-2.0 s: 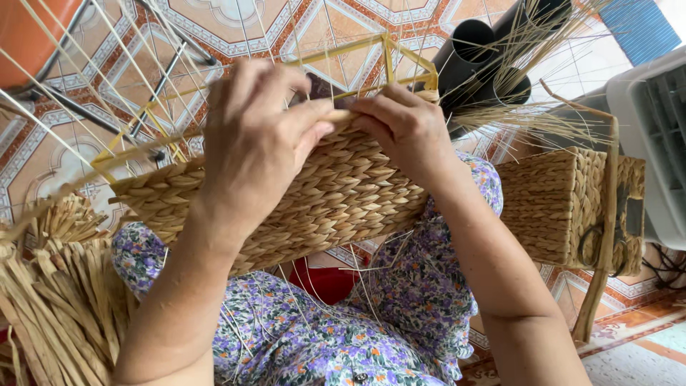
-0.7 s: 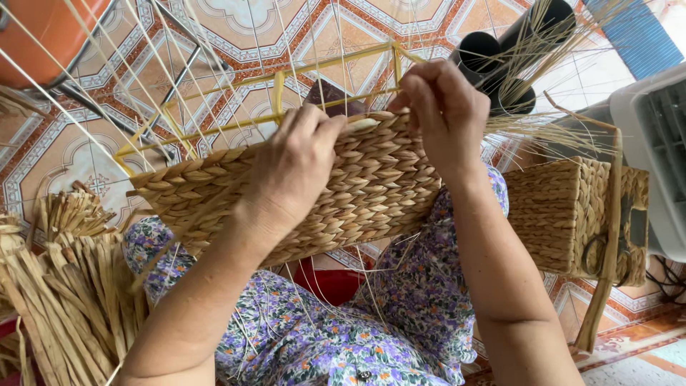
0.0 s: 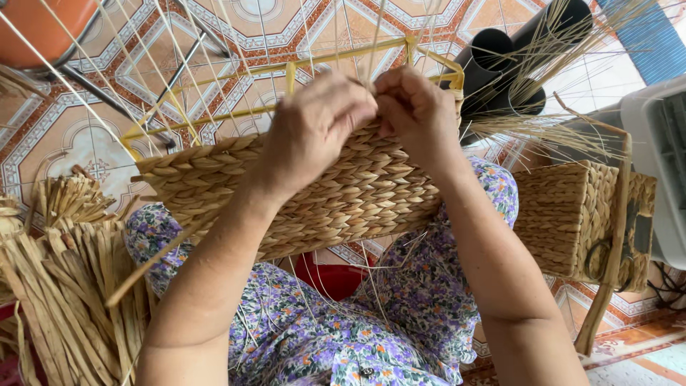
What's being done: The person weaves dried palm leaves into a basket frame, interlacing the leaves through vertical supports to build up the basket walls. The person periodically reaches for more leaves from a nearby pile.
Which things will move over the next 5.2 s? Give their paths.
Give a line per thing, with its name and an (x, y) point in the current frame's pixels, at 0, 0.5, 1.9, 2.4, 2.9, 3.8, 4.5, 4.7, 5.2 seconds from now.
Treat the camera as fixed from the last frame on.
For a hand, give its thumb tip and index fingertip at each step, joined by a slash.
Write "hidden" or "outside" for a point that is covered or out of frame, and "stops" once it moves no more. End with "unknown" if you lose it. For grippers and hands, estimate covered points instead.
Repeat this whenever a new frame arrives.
partly woven basket on yellow frame: (316, 172) (312, 171) (320, 165) (320, 165) (320, 165) (320, 165) (329, 169) stops
narrow dried palm leaf strip: (182, 238) (192, 271) (318, 193) (318, 193) (318, 193) (318, 193) (274, 264) (261, 285) (321, 238)
wide dried palm leaf strip: hidden hidden hidden (57, 287) outside (210, 222) (218, 196) (223, 194) (225, 205)
short dried palm leaf strip: (338, 116) (338, 118) (343, 122) (343, 122) (343, 122) (343, 122) (367, 123) hidden hidden
left hand: (375, 110)/(373, 104) (328, 123)/(314, 120) (116, 308)/(107, 317) (70, 313)/(67, 313) outside (281, 232)/(288, 203) (363, 132)/(359, 122) (361, 137)/(359, 127) (370, 137)/(356, 130)
right hand: (376, 107)/(376, 95) (361, 100)/(369, 94) unknown

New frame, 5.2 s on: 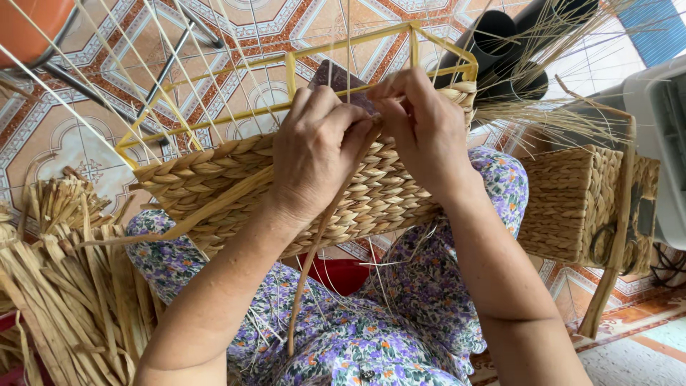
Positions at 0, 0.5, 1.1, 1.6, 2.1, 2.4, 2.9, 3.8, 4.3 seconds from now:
partly woven basket on yellow frame: (332, 161) (334, 159) (322, 161) (323, 166) (316, 160) (329, 156) (327, 154) (323, 155) (322, 156)
narrow dried palm leaf strip: (322, 231) (220, 300) (279, 232) (365, 48) (311, 123) (166, 155) (156, 130) (294, 128) (319, 132)
wide dried palm leaf strip: (225, 198) (193, 221) (149, 261) (152, 270) (304, 175) (160, 306) (173, 184) (132, 57) (167, 159)
left hand: (375, 125)/(360, 118) (326, 144)/(343, 120) (325, 117)/(324, 130) (344, 81)/(350, 89) (299, 130)/(290, 109) (324, 147)/(318, 123) (324, 114)/(313, 109) (303, 139)/(255, 66) (288, 147)/(276, 128)
right hand: (386, 102)/(390, 99) (384, 88)/(389, 82) (359, 116)/(358, 108) (369, 100)/(373, 89) (354, 105)/(348, 102) (357, 97)/(361, 91) (335, 108)/(335, 95) (329, 108)/(321, 97) (334, 96)/(341, 87)

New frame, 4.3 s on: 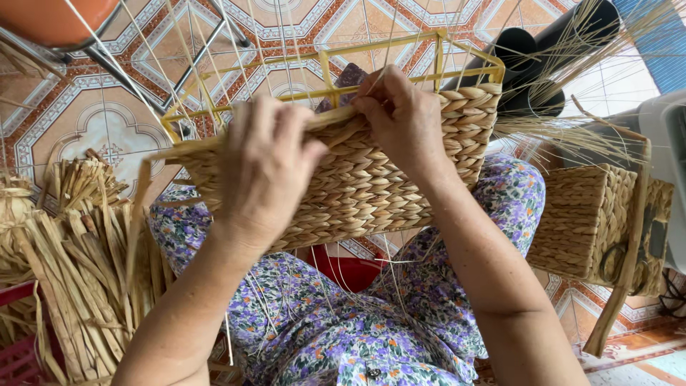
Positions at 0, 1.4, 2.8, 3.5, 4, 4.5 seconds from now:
narrow dried palm leaf strip: (338, 133) (367, 42) (297, 112) (287, 130) (247, 126) (217, 127)
wide dried palm leaf strip: (198, 147) (207, 236) (292, 199) (292, 199) (292, 199) (327, 137)
left hand: (313, 144)/(304, 125) (331, 100)/(333, 103) (281, 124)/(287, 126) (226, 136)/(254, 154) (177, 161)/(198, 156) (311, 146)/(318, 117)
right hand: (361, 98)/(369, 89) (354, 127)/(344, 102) (562, 92)/(562, 94) (543, 106)/(540, 105) (574, 112)/(570, 112) (370, 137)/(362, 109)

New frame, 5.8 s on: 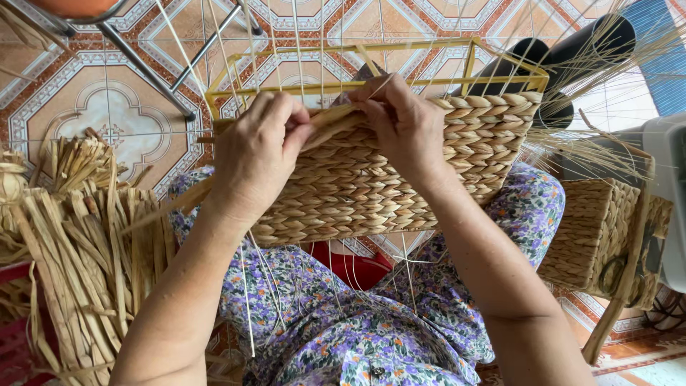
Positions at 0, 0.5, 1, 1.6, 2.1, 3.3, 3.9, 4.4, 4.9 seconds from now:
narrow dried palm leaf strip: (327, 131) (318, 121) (371, 58) (218, 129) hidden (277, 154) (277, 128) (299, 59) (248, 115)
wide dried palm leaf strip: (204, 191) (338, 109) (164, 248) (187, 221) (257, 98) (265, 134) (266, 116) (163, 190) (277, 150)
left hand: (316, 122)/(300, 106) (310, 120)/(312, 107) (356, 96)/(351, 87) (303, 123)/(308, 102) (302, 142)/(288, 108) (243, 145)/(236, 137) (254, 120)/(250, 109) (297, 84)/(296, 80) (271, 127)/(255, 113)
right hand: (365, 97)/(370, 95) (372, 98)/(370, 91) (366, 96)/(368, 87) (351, 84)/(357, 82) (328, 110)/(332, 99) (322, 99)/(330, 95) (311, 117)/(310, 101) (320, 96)/(323, 88) (308, 105)/(306, 104)

